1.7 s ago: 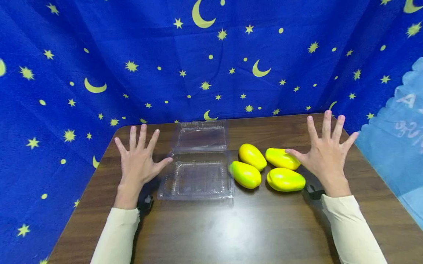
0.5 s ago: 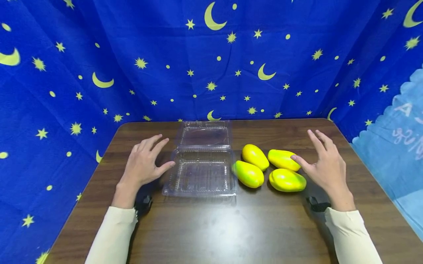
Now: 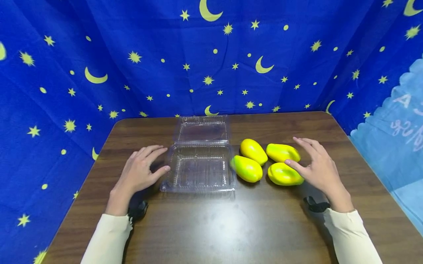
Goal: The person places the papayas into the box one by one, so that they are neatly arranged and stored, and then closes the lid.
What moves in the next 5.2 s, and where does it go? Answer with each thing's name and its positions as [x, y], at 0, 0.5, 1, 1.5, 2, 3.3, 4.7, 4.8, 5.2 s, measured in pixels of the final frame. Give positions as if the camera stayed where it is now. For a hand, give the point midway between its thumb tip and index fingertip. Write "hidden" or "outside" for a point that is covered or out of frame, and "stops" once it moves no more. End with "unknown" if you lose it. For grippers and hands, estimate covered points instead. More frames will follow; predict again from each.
yellow-green papaya: [286, 174] [286, 174] [286, 174] [286, 174] [286, 173] [288, 166] [258, 145] [256, 144] [248, 141]
left hand: [166, 158] [164, 166] [166, 172] stops
right hand: [288, 151] [293, 160] [291, 171] [289, 175] [290, 175] [293, 170] [261, 147] [260, 146] [251, 143]

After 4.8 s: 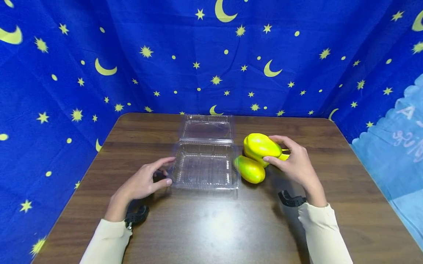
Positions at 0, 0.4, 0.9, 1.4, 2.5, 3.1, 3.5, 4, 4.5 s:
yellow-green papaya: [262, 146] [255, 142] [243, 142] [227, 150] [205, 165] [199, 171] [198, 173] [198, 174] [194, 174]
right hand: [266, 148] [258, 144] [247, 144] [230, 151] [207, 165] [200, 170] [198, 172] stops

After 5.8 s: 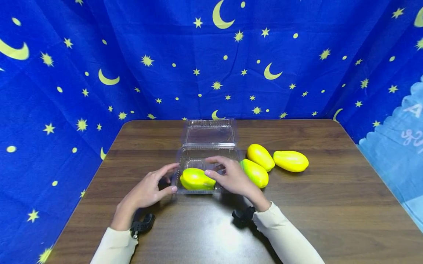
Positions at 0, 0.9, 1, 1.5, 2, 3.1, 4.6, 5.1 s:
right hand: [204, 167] [237, 142] [245, 138] [273, 132] [288, 135] [291, 147] [285, 157] [287, 155]

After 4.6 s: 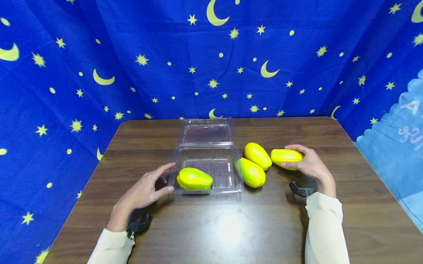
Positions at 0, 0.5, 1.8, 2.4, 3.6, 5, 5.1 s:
yellow papaya: [288, 158] [288, 156] [290, 138] [267, 130] [218, 142] [191, 154] [190, 155]
right hand: [282, 156] [284, 153] [288, 136] [265, 129] [218, 140] [189, 153] [189, 154]

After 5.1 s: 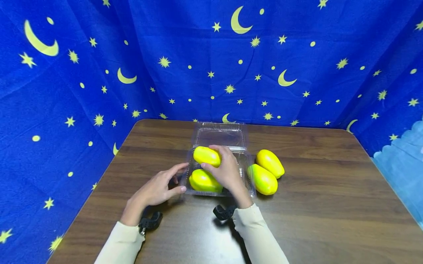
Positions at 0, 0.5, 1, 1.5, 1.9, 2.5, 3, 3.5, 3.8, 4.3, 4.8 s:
right hand: [204, 155] [204, 156] [204, 157] [205, 158] [205, 158] [207, 158] [209, 151] [221, 145] [233, 145] [253, 151] [265, 166]

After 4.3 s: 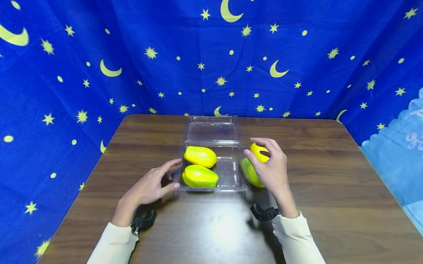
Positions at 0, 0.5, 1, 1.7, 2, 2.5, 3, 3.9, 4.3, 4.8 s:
yellow-green papaya: [252, 173] [252, 173] [252, 173] [257, 171] [258, 171] [259, 171] [261, 172] [262, 172] [265, 171] [267, 169]
right hand: [246, 146] [258, 160] [257, 168] [255, 172] [255, 173] [257, 173] [259, 173] [261, 173] [264, 171] [266, 169]

